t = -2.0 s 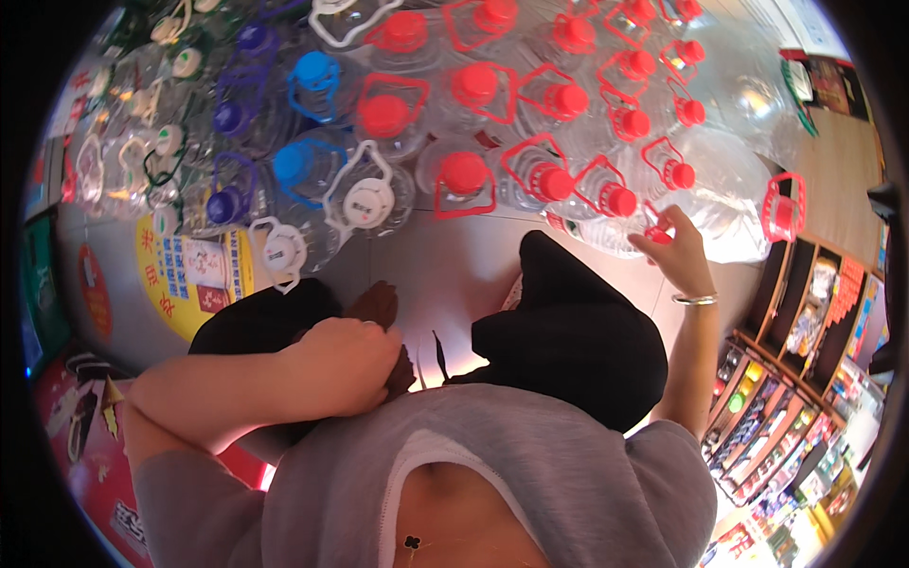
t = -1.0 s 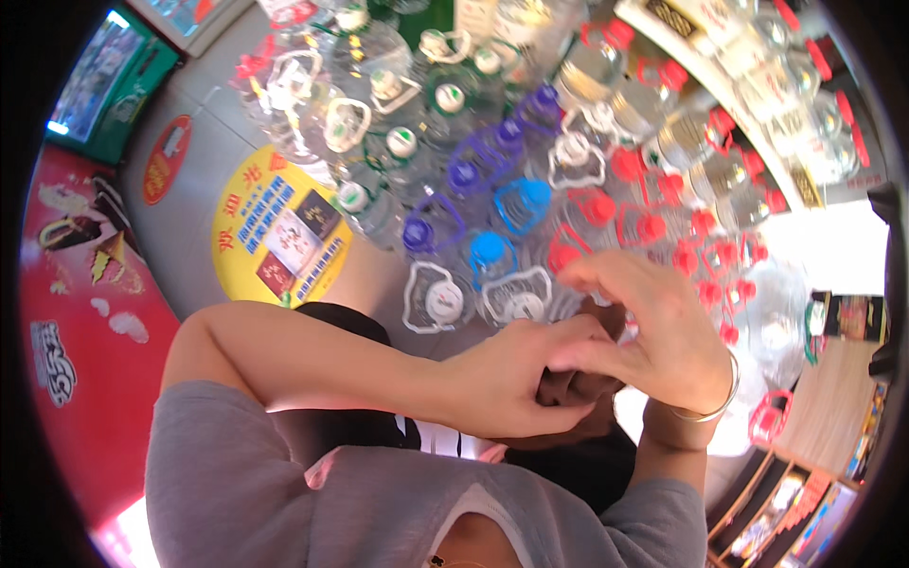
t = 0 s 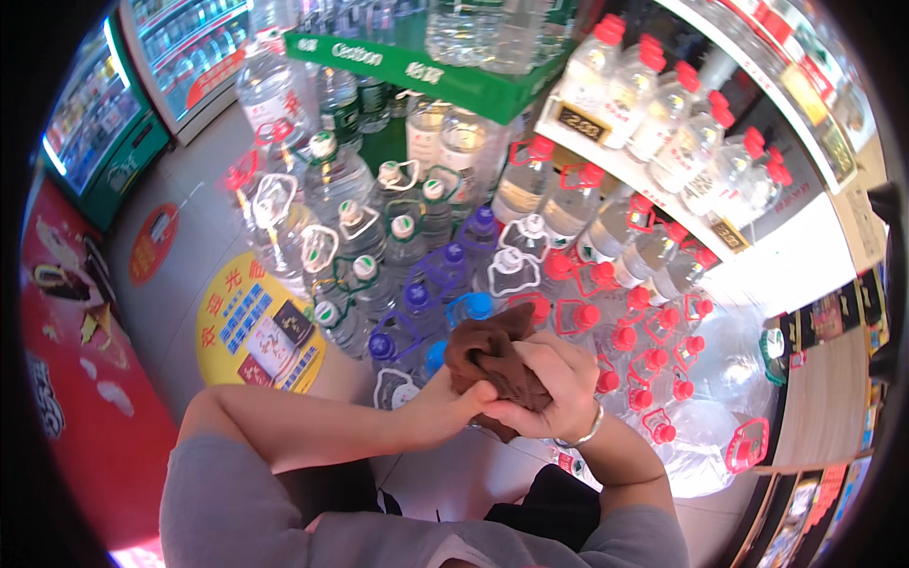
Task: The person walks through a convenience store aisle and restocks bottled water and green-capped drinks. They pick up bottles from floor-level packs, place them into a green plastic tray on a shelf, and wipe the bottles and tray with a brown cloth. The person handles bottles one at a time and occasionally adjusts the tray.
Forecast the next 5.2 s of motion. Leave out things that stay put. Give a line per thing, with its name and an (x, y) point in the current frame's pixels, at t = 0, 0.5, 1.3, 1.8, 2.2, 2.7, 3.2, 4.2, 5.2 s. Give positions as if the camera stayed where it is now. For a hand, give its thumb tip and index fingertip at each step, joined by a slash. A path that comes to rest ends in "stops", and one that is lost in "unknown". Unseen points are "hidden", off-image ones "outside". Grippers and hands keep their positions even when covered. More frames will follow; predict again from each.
brown cloth: (497, 366) (532, 370) (640, 288) (745, 316) (735, 312) (785, 244) (746, 508) outside outside
left hand: (498, 384)/(507, 315) (520, 358)/(535, 351) (497, 360)/(519, 385) (508, 407)/(494, 435) (487, 511)/(469, 505) (475, 552)/(466, 554) (366, 559)/outside (539, 418)/(530, 423) (732, 469)/(725, 478)
right hand: (484, 395)/(517, 340) (550, 320)/(541, 304) (716, 260)/(678, 234) (797, 314)/(780, 284) (790, 313)/(779, 294) (776, 233)/(795, 244) (777, 487)/(770, 485) unknown

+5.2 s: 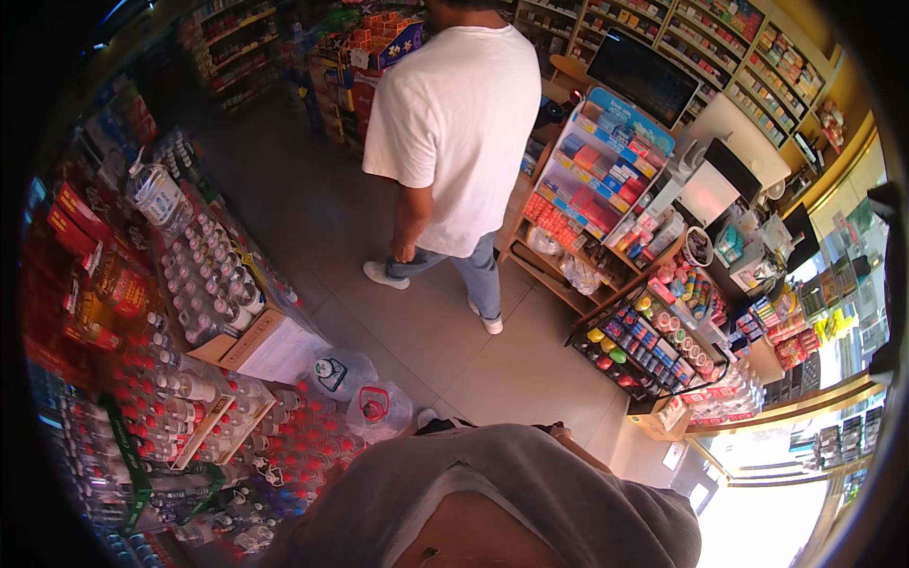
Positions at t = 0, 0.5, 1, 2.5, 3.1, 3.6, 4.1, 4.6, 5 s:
brown cloth: (524, 402) (534, 355) (543, 288) (311, 152) (169, 190) (172, 203) (165, 144) (160, 161) (166, 162)
left hand: (347, 458)/(348, 463) (369, 374)/(372, 376) (392, 343)/(396, 347) (264, 229)/(268, 230) (186, 175)/(175, 179) (175, 202)/(174, 205) (160, 120)/(157, 135) (190, 164)/(173, 167) (189, 165)/(171, 170)
right hand: (549, 424)/(555, 429) (549, 350)/(556, 356) (547, 279)/(551, 285) (308, 149)/(308, 154) (189, 180)/(181, 185) (167, 150)/(166, 152) (163, 138)/(162, 148) (173, 161)/(169, 163) (165, 159)/(163, 159)

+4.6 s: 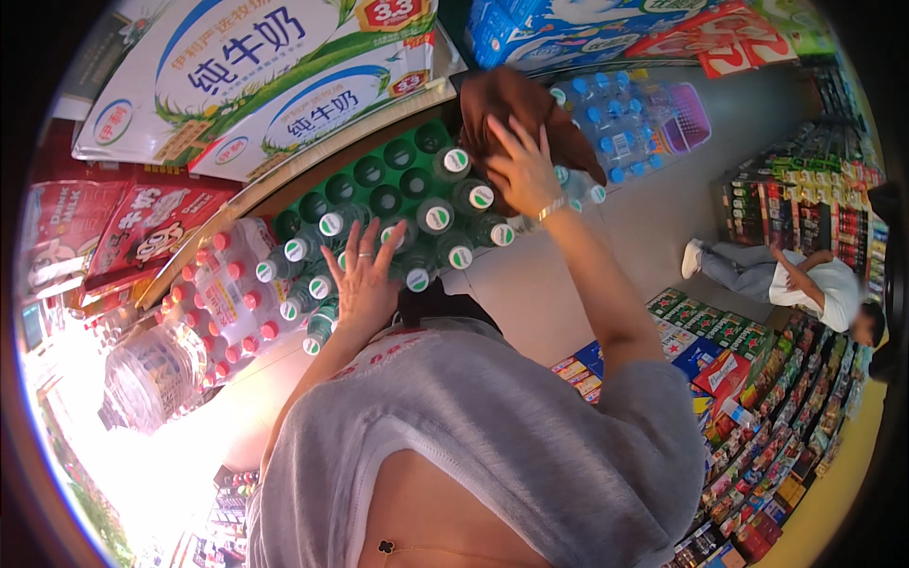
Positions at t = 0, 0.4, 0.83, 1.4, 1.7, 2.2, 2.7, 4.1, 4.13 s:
brown cloth: (518, 121) (522, 136) (555, 129) (511, 306) (525, 258) (518, 248) (664, 169) (454, 101) (430, 109)
left hand: (396, 285)/(400, 227) (396, 281)/(391, 220) (393, 279)/(381, 216) (406, 279)/(386, 216) (521, 141)/(502, 97) (527, 103)/(484, 94) (549, 172)/(524, 86) (385, 248)/(365, 236) (373, 261)/(345, 250)
right hand: (493, 176)/(492, 161) (533, 132)/(540, 123) (573, 145)/(578, 140) (538, 282)/(530, 281) (535, 237)/(521, 239) (516, 215)/(505, 216) (676, 151)/(662, 146) (472, 85)/(462, 83) (435, 104)/(424, 99)

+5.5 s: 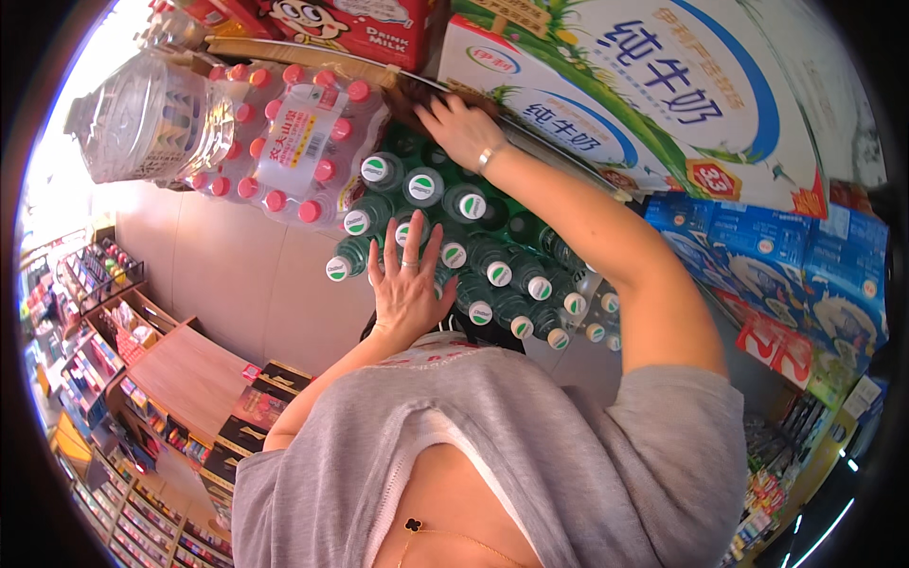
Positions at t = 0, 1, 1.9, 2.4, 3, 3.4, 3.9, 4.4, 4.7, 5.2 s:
brown cloth: (433, 102) (342, 56) (366, 80) (376, 91) (282, 54) (372, 79) (447, 125) (417, 144) (501, 174) (419, 133)
left hand: (448, 283)/(442, 229) (453, 309)/(451, 238) (341, 177)/(272, 130) (343, 177)/(276, 132) (342, 176)/(278, 132) (340, 179)/(277, 132) (337, 175)/(276, 130) (326, 169)/(273, 127) stops
right hand: (442, 126)/(419, 101) (348, 77)/(338, 45) (275, 48)/(281, 46) (346, 51)/(354, 44) (293, 46)/(301, 44) (369, 57)/(376, 57) (461, 102)/(465, 105) (442, 164)/(419, 148) (518, 196)/(510, 181) (457, 160)/(429, 145)

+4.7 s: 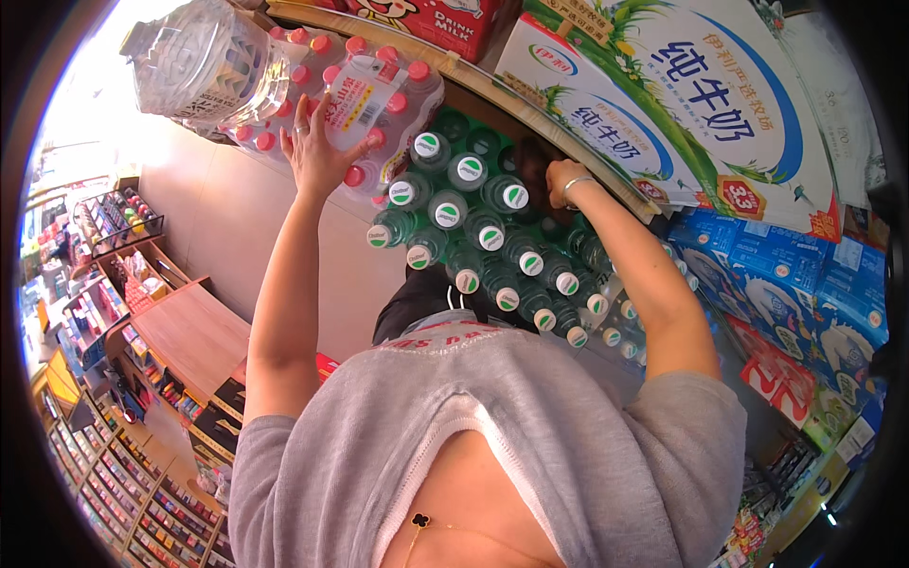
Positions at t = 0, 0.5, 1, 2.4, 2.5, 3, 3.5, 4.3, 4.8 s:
brown cloth: (538, 173) (465, 123) (580, 201) (554, 216) (584, 211) (541, 213) (657, 205) (669, 276) (567, 216)
small water bottle with green-and-white cap: (591, 248) (591, 248) (591, 248) (591, 248) (591, 248) (591, 248) (591, 248) (584, 203) (469, 195)
left hand: (375, 140)/(328, 92) (375, 139)/(328, 92) (372, 138)/(327, 92) (361, 131)/(325, 90) (361, 132)/(324, 90) (364, 134)/(325, 90) (367, 116)/(330, 84) (600, 228)/(612, 201) (471, 210)/(450, 182)
right hand: (553, 197)/(547, 181) (498, 153)/(473, 135) (592, 223)/(591, 205) (575, 218)/(568, 195) (604, 211)/(596, 191) (537, 206)/(536, 199) (688, 220)/(694, 192) (696, 285)/(696, 261) (570, 229)/(571, 219)

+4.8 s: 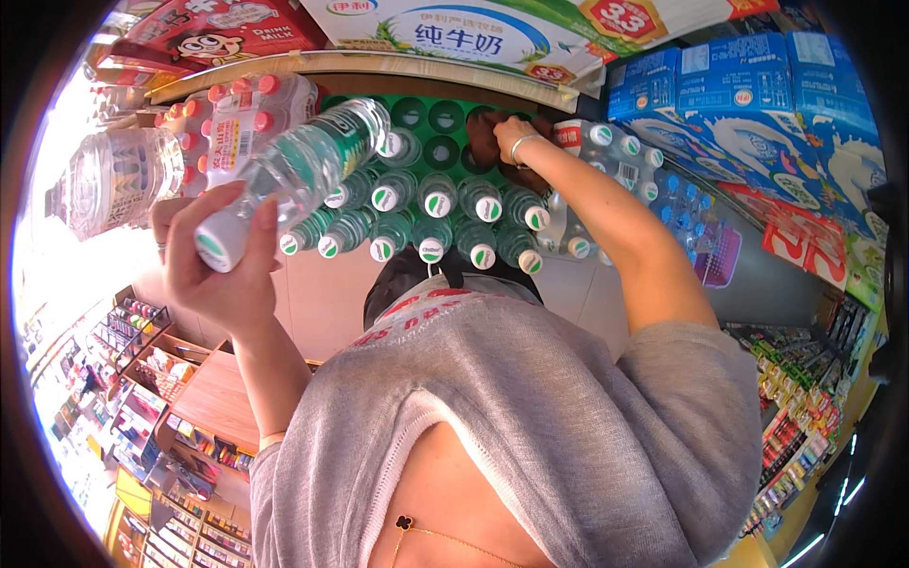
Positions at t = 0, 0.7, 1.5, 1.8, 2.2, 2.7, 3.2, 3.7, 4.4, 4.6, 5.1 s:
brown cloth: (497, 142) (502, 129) (497, 132) (505, 135) (531, 174) (655, 206) (652, 218) (652, 201) (581, 210) (581, 214) (542, 207)
small water bottle with green-and-white cap: (301, 173) (368, 146) (364, 154) (386, 159) (381, 158) (531, 127) (537, 123) stops
small water bottle with green-and-white cap: (524, 209) (524, 209) (524, 209) (524, 209) (524, 209) (524, 209) (524, 209) (536, 201) (442, 114) stops
left hand: (275, 191)/(233, 182) (367, 167)/(333, 141) (356, 183)/(321, 160) (381, 183)/(349, 161) (382, 172)/(353, 151) (547, 144)/(552, 118) (544, 136)/(549, 110) (538, 211)/(549, 190) (450, 103)/(439, 86) (456, 98)/(440, 83) (450, 103)/(436, 88)
right hand: (505, 153)/(504, 143) (481, 135)/(486, 123) (497, 161)/(509, 123) (511, 142)/(493, 122) (550, 167)/(541, 146) (675, 226)/(681, 208) (668, 242)/(676, 225) (665, 210)/(674, 191) (505, 185)/(503, 172) (518, 188)/(515, 169) (507, 173)/(508, 150)

